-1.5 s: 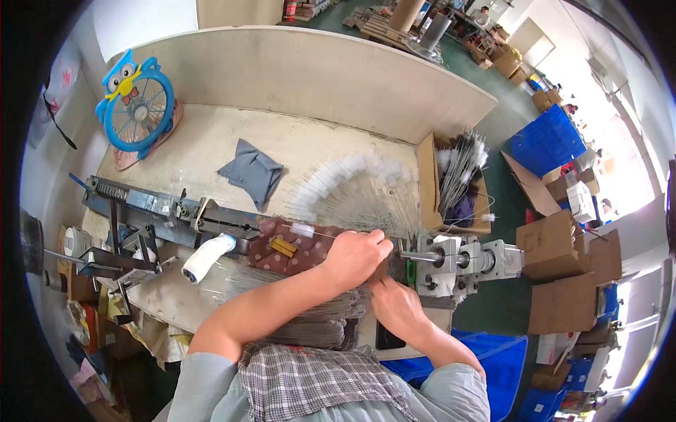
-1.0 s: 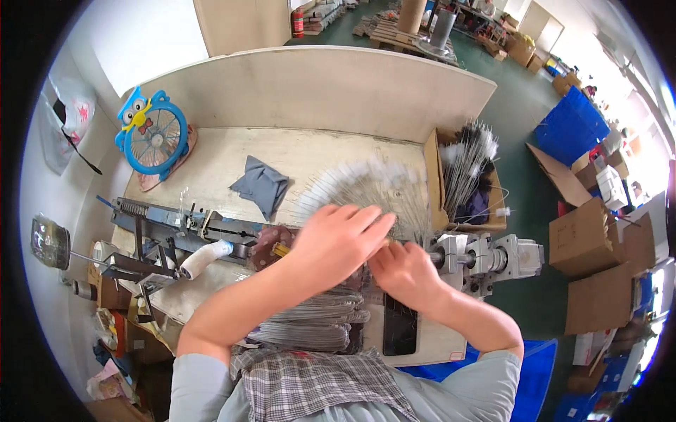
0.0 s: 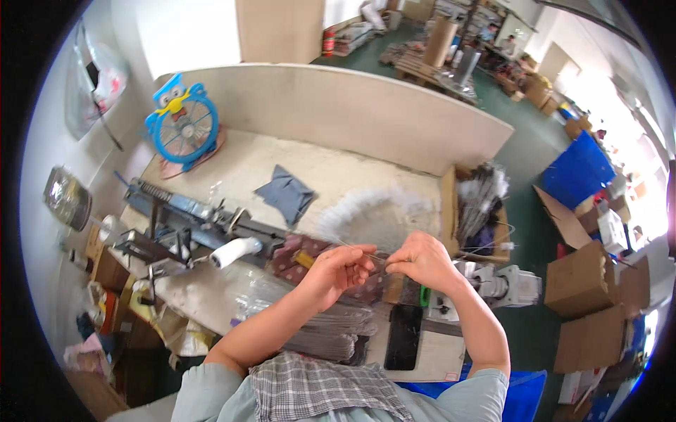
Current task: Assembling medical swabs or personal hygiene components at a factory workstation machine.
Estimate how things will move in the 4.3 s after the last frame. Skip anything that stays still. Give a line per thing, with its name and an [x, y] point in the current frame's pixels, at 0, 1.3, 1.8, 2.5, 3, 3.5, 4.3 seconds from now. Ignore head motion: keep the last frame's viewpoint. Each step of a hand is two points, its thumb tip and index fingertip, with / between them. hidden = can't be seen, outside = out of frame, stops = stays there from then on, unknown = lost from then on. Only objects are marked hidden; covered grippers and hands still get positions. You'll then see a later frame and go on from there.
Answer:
white wrapped lever handle: [235, 251] [289, 275] [280, 267] [287, 274] stops
yellow bristle clamp: [304, 260] [304, 260] [299, 256] [315, 281] [344, 256] [335, 247] [308, 252]
wire brush stem: [380, 256] [377, 266] [344, 258] stops
white bristle tuft: hidden hidden hidden [196, 264] [317, 256] [301, 241] [294, 243]
left hand: [355, 250]/[371, 248] [300, 277]/[290, 285] [296, 277]/[288, 274] [195, 267]/[201, 269] [318, 267]/[326, 268] [302, 253]/[308, 254] [280, 245]/[302, 246]
right hand: [393, 272]/[391, 264] [298, 247]/[301, 243] [310, 269]/[304, 258] [319, 282]/[320, 275] [354, 258]/[353, 248] [350, 251]/[350, 241] [302, 256]/[305, 238]

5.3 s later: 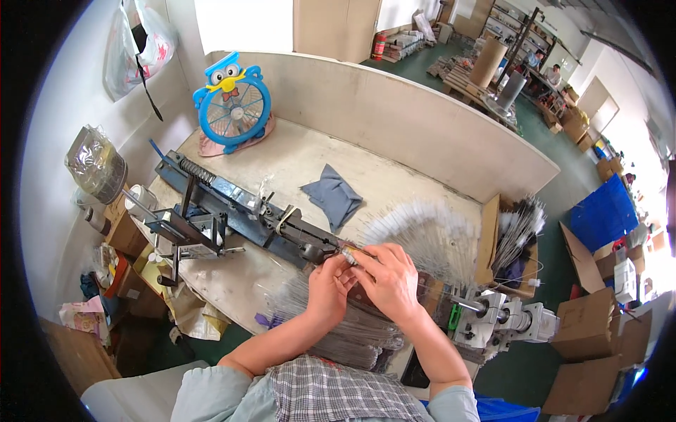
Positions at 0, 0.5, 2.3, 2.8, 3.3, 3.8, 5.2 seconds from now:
white wrapped lever handle: [328, 279] [328, 279] [328, 279] [328, 279] [338, 281] [277, 252] [332, 282]
yellow bristle clamp: [352, 254] [357, 253] [348, 267] stops
wire brush stem: [428, 289] [428, 289] [428, 289] [428, 289] [428, 289] [411, 291] hidden
wire brush stem: hidden hidden hidden [382, 320] [389, 316] [527, 207] [418, 283]
white bristle tuft: [350, 257] [352, 257] [367, 260] [367, 260] [367, 260] hidden hidden
left hand: [341, 258]/[345, 257] [350, 261]/[351, 256] [213, 266]/[222, 262] [184, 271]/[193, 269] [346, 271]/[359, 284] [380, 310]/[386, 318] [337, 275]/[322, 291]
right hand: [360, 269]/[359, 254] [367, 270]/[369, 257] [403, 323]/[401, 317] [409, 327]/[413, 326] [421, 329]/[416, 319] [495, 291]/[494, 278] [341, 253]/[345, 251]

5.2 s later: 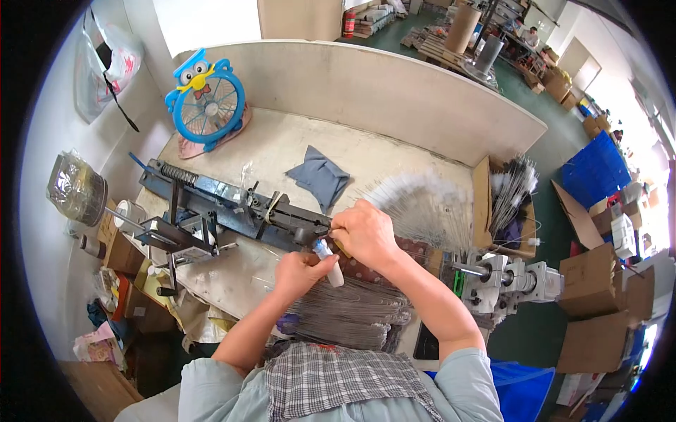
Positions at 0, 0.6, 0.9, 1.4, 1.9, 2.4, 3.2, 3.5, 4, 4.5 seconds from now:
yellow bristle clamp: [342, 247] [341, 244] [344, 262] [349, 266] [389, 242] [389, 250] [352, 232] [345, 237] [347, 234] [349, 232]
wire brush stem: [417, 254] [388, 247] stops
white bristle tuft: hidden hidden hidden [216, 249] [359, 242] [367, 235] [340, 230] [345, 230] [348, 233] [343, 236]
left hand: [334, 256]/[322, 275] [335, 267]/[326, 263] [234, 249]/[242, 254] [218, 254]/[223, 256] [349, 251]/[354, 253] [357, 243]/[360, 244] [320, 232]/[347, 235] [331, 237]/[341, 235] [342, 239]/[344, 234] [341, 240]/[344, 236]
right hand: [334, 233]/[338, 231] [346, 253]/[346, 241] [347, 266]/[348, 255] [359, 268]/[355, 258] [401, 244]/[400, 234] [401, 252]/[400, 241] [353, 241]/[357, 229] [351, 244]/[352, 226] [361, 247]/[358, 234] [363, 246]/[361, 235]

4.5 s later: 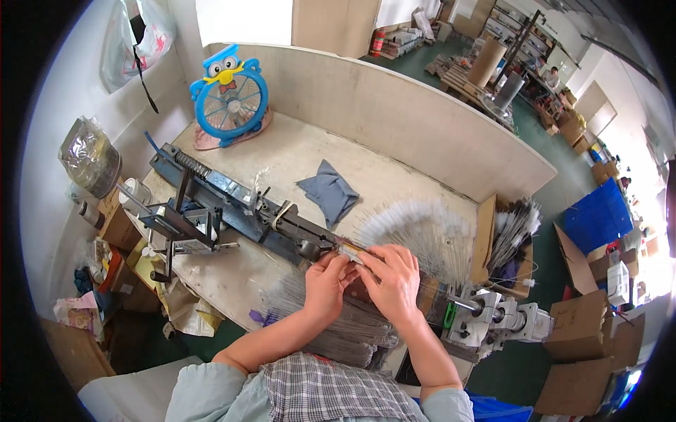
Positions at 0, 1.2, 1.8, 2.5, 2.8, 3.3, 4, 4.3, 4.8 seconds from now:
white wrapped lever handle: [327, 272] [327, 272] [327, 272] [327, 272] [327, 272] [285, 252] [336, 272] [336, 272] [272, 243]
wire brush stem: [428, 288] [428, 288] [428, 288] [428, 288] [428, 288] [428, 288] [378, 255] hidden hidden
wire brush stem: hidden hidden hidden [380, 313] [386, 315] [390, 315] [423, 242] [392, 276] [401, 278]
white bristle tuft: [349, 254] [368, 259] [368, 259] [368, 259] [368, 259] [368, 259] [365, 247] hidden hidden
left hand: [343, 257]/[346, 254] [329, 250]/[345, 254] [308, 272]/[318, 267] [174, 265]/[183, 264] [291, 276]/[297, 269] [282, 248]/[306, 270] [406, 276]/[408, 271] [395, 290]/[394, 281] [273, 243]/[298, 270]
right hand: [364, 267]/[364, 255] [370, 271]/[375, 261] [394, 305]/[395, 298] [408, 323]/[409, 321] [416, 323]/[415, 315] [422, 328]/[420, 319] [450, 276]/[449, 267] [405, 281]/[407, 276] [335, 250]/[337, 247]

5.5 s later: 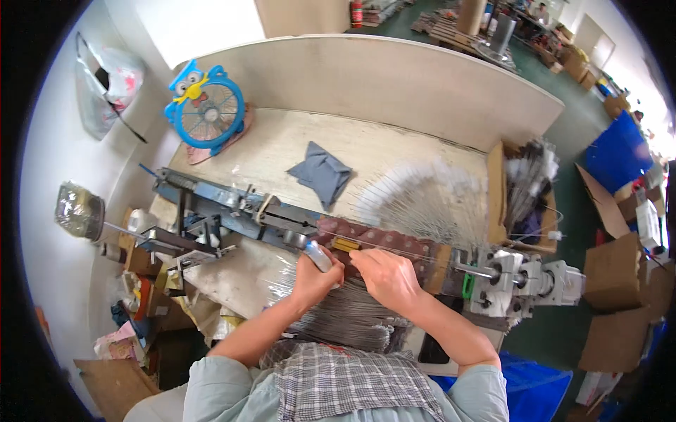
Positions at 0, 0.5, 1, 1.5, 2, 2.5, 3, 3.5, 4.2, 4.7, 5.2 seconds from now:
yellow bristle clamp: [345, 245] [353, 254] [355, 251] [362, 262] [398, 246] [348, 222] [346, 235] [345, 231] [342, 230] [344, 231] [344, 243]
white bristle tuft: hidden hidden hidden hidden [380, 246] [334, 231] [329, 233] [328, 231] [331, 235] [333, 236] [340, 236]
left hand: [338, 266]/[337, 262] [214, 279]/[213, 282] [227, 262]/[243, 261] [242, 252]/[247, 256] [377, 252]/[384, 255] [334, 240]/[342, 243] [322, 233]/[349, 238] [335, 240]/[339, 235] [329, 238]/[337, 233] [339, 240]/[340, 234] [305, 236]/[338, 232]
right hand: [359, 263]/[354, 252] [356, 260]/[358, 253] [361, 259]/[360, 247] [380, 266]/[368, 252] [402, 251]/[399, 239] [362, 230]/[364, 223] [350, 239]/[354, 230] [351, 246]/[348, 233] [352, 247]/[350, 231] [352, 247]/[350, 226] [369, 254]/[372, 246]

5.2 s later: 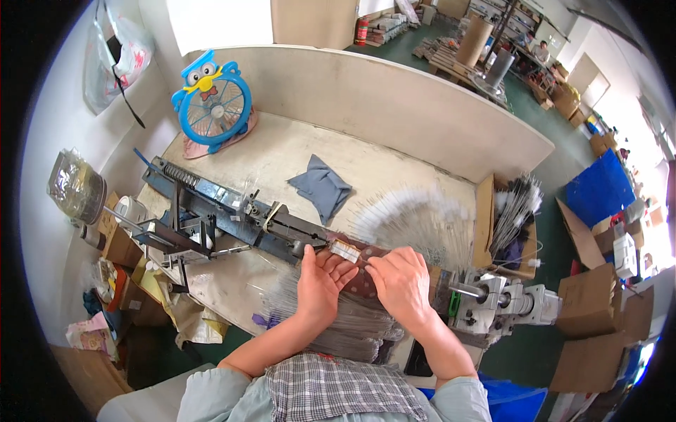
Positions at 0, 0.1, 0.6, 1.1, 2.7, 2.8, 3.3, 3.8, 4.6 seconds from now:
white wrapped lever handle: [322, 276] [322, 276] [322, 276] [322, 276] [322, 276] [322, 276] [322, 276] [322, 276] [310, 270]
wire brush stem: [375, 263] [375, 263] [375, 263] [375, 263] [416, 251] [416, 251] hidden hidden hidden
wire brush stem: hidden hidden hidden hidden [430, 256] [422, 260] [409, 267] [437, 270] [407, 270]
left hand: [309, 247]/[340, 246] [310, 248]/[340, 246] [195, 269]/[207, 268] [189, 278]/[199, 275] [409, 239]/[409, 238] [408, 241]/[410, 238] [359, 297]/[361, 290] [420, 246]/[433, 265] [302, 254]/[317, 270]
right hand: [371, 269]/[374, 262] [373, 271]/[375, 263] [409, 312]/[408, 307] [423, 331]/[416, 320] [443, 268]/[443, 264] [440, 270]/[440, 266] [439, 274]/[439, 270] [443, 279]/[440, 275] [333, 246]/[334, 242]

